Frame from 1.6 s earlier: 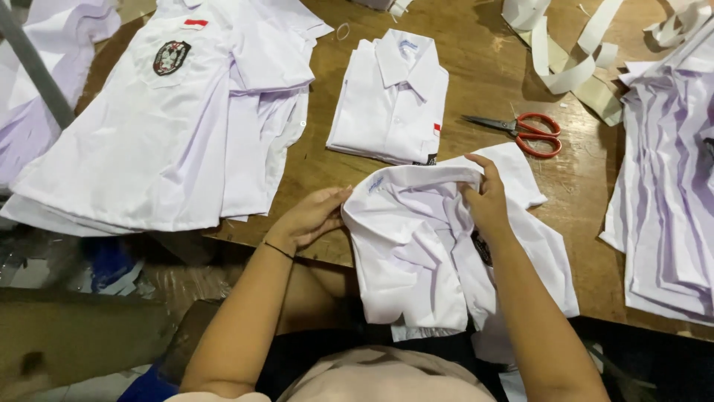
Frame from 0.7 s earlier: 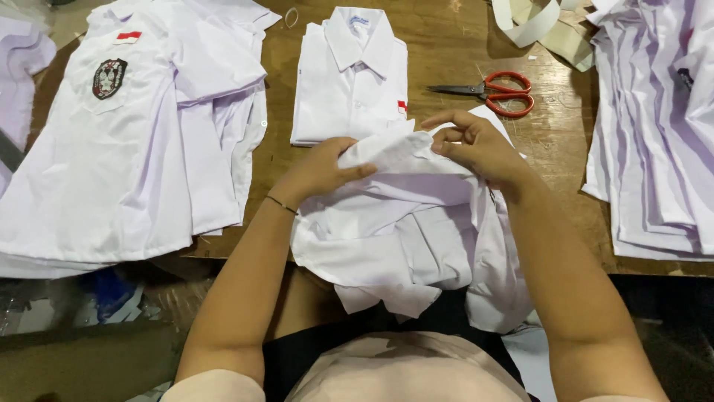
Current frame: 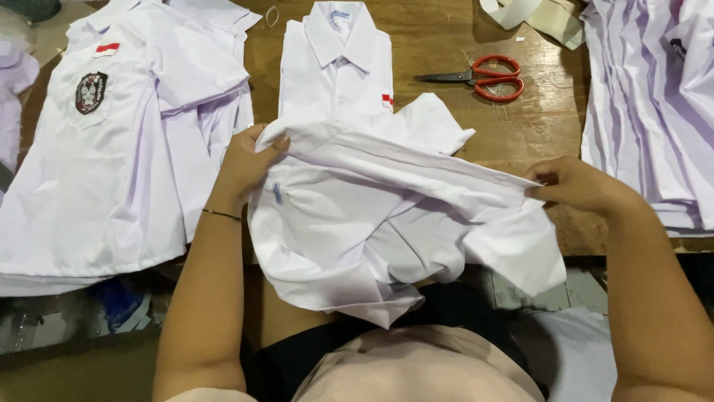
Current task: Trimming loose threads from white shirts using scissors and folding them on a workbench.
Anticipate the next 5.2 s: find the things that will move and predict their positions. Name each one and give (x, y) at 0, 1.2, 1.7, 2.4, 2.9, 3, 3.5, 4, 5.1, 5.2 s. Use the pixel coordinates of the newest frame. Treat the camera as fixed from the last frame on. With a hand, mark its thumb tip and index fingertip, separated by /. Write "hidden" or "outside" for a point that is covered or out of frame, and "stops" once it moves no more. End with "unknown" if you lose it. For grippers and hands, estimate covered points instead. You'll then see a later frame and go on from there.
white uniform shirt: (396, 212) (393, 215) (392, 216) (392, 216) (394, 215) (396, 216) (388, 209) (388, 209) (381, 210) (378, 211)
red-handled scissors: (472, 77) (472, 77) (472, 77) (472, 77) (472, 77) (472, 77) (472, 77) (474, 78) (462, 185) (454, 189)
left hand: (290, 138)/(289, 133) (374, 191)/(357, 149) (375, 193)/(355, 149) (380, 213)/(353, 148) (381, 214)/(355, 148) (382, 214)/(356, 151) (457, 124)/(454, 117) (478, 68)/(478, 94) (383, 166)/(384, 153) (378, 160)/(378, 162)
right hand: (527, 194)/(522, 198) (388, 170)/(387, 157) (397, 157)/(404, 153) (379, 164)/(380, 159) (393, 162)/(393, 165) (409, 150)/(407, 159) (484, 99)/(484, 89) (493, 91)/(491, 72) (460, 216)/(474, 203) (455, 221)/(471, 201)

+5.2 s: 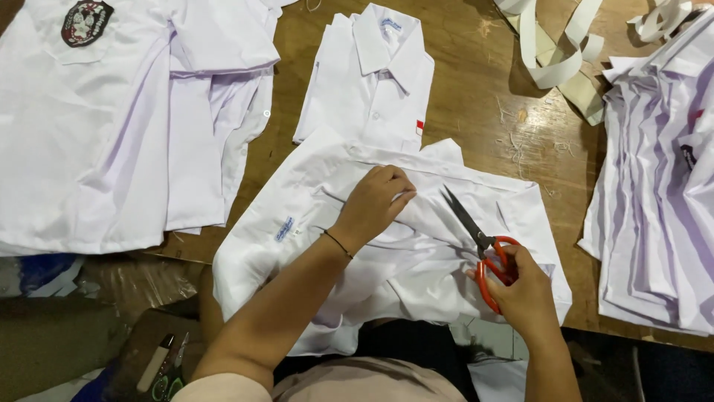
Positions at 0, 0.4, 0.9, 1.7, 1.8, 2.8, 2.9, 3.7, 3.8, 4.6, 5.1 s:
red-handled scissors: (483, 242) (464, 243) (463, 240) (495, 234) (493, 214) (461, 262) (448, 269) (439, 255) (439, 255) (453, 252) (447, 242)
left hand: (411, 192)/(410, 193) (405, 189)/(404, 195) (408, 189)/(411, 188) (416, 198)/(417, 196) (419, 201)/(419, 199) (416, 194)/(413, 197) (417, 193)/(414, 196) (414, 191)/(416, 198) (413, 191)/(416, 197) (403, 174)/(403, 183) (405, 176)/(401, 186)
right hand: (476, 274)/(494, 257) (465, 268)/(480, 260) (461, 264)/(485, 249) (478, 242)/(478, 248) (481, 220)/(467, 231) (476, 266)/(445, 288) (467, 273)/(433, 296) (462, 255)/(431, 290) (463, 257)/(435, 292) (450, 285)/(471, 262) (450, 272)/(468, 249)

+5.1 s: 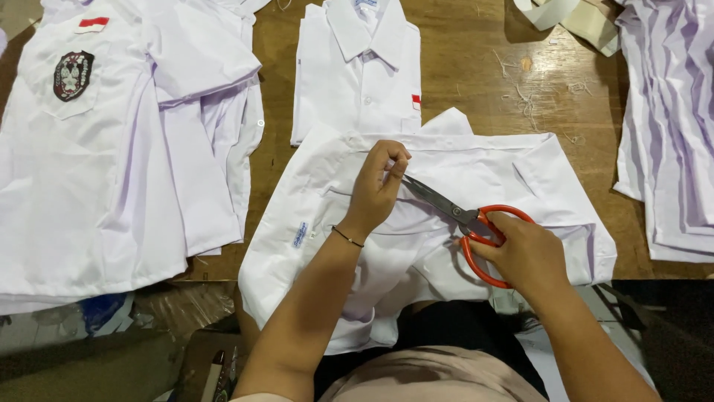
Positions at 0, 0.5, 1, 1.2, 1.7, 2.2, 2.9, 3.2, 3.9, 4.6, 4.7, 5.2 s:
red-handled scissors: (464, 217) (473, 219) (510, 222) (508, 225) (505, 232) (503, 233) (486, 229) (470, 221) stops
left hand: (404, 158)/(402, 169) (395, 150)/(397, 161) (396, 173)/(404, 174) (402, 201)/(399, 189) (403, 186)/(397, 186) (404, 195)/(398, 188) (397, 183)/(395, 189) stops
right hand: (473, 247)/(488, 219) (475, 246)/(491, 224) (505, 249)/(515, 233) (501, 250)/(511, 231) (501, 259)/(512, 244) (490, 259)/(504, 243) (486, 260)/(505, 234) (477, 245)/(497, 218) (481, 244)/(497, 214) (481, 246)/(494, 216) (486, 246)/(497, 214) (496, 246)/(496, 215)

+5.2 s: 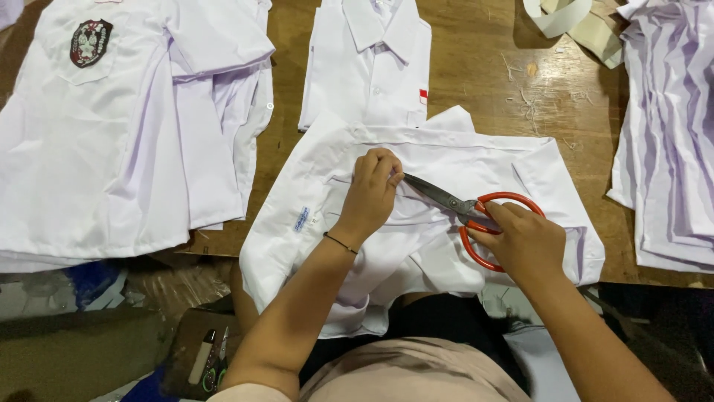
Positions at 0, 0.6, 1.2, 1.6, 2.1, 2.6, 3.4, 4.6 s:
white uniform shirt: (415, 218) (418, 217) (426, 218) (438, 215) (434, 218) (430, 216) (432, 215) (441, 211)
red-handled scissors: (466, 209) (485, 209) (533, 187) (579, 187) (547, 177) (611, 158) (561, 133) (580, 131)
left hand: (401, 170)/(397, 178) (385, 157)/(387, 169) (405, 163)/(401, 179) (412, 172)/(416, 169) (427, 205)/(429, 192) (411, 201)/(418, 200) (418, 201)/(416, 198) (555, 178)/(546, 164)
right hand: (490, 238)/(491, 209) (483, 235)/(507, 209) (528, 215)/(552, 196) (565, 209)/(589, 204) (544, 202)/(561, 189) (610, 185)/(621, 178) (550, 168)/(572, 156) (570, 153)/(575, 157)

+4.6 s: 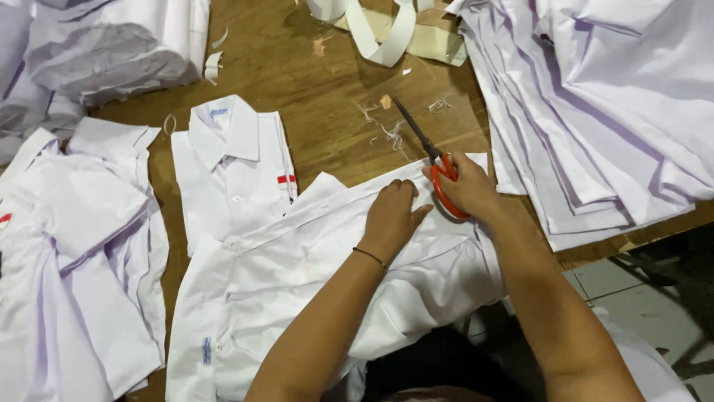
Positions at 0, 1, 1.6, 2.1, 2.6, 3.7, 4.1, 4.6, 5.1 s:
white uniform shirt: (335, 285) (346, 283) (342, 283) (342, 285) (333, 298) (312, 311) (315, 310) (317, 309) (303, 318)
red-handled scissors: (433, 153) (484, 135) (491, 134) (481, 139) (435, 173) (359, 301) (348, 315) (270, 382) outside
left hand: (427, 208)/(415, 198) (390, 146)/(391, 161) (401, 170)/(409, 168) (391, 162)/(397, 128) (344, 298)/(355, 278) (235, 356)/(253, 351) (280, 318)/(262, 302) (220, 308)/(235, 309) (283, 327)/(282, 317)
right hand: (432, 177)/(443, 176) (442, 156)/(457, 161) (440, 155)/(452, 160) (442, 159)/(456, 162) (429, 176)/(452, 166) (488, 240)/(486, 229) (471, 238)/(480, 233) (440, 264)/(452, 256) (377, 317)/(377, 299)

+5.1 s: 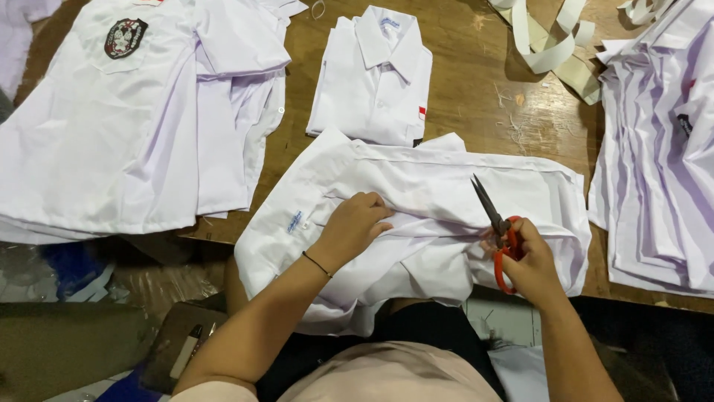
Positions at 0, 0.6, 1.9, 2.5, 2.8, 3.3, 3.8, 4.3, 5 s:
white uniform shirt: (413, 226) (412, 226) (428, 220) (438, 224) (441, 229) (464, 206) (447, 210) (428, 228) (421, 228)
red-handled scissors: (499, 226) (485, 226) (486, 126) (495, 127) stops
left hand: (389, 225)/(388, 217) (371, 199)/(366, 211) (392, 219)/(396, 216) (343, 188)/(342, 166) (338, 201)/(309, 163) (289, 147)/(279, 128) (298, 142)/(290, 138) (406, 220)/(416, 196) (421, 189)/(422, 180)
right hand: (485, 252)/(499, 237) (466, 251)/(484, 240) (491, 146)/(493, 126) (573, 201)/(596, 196) (572, 227)/(591, 214) (664, 206)/(685, 199) (641, 201)/(656, 192) (489, 217)/(494, 202) (455, 197)/(450, 186)

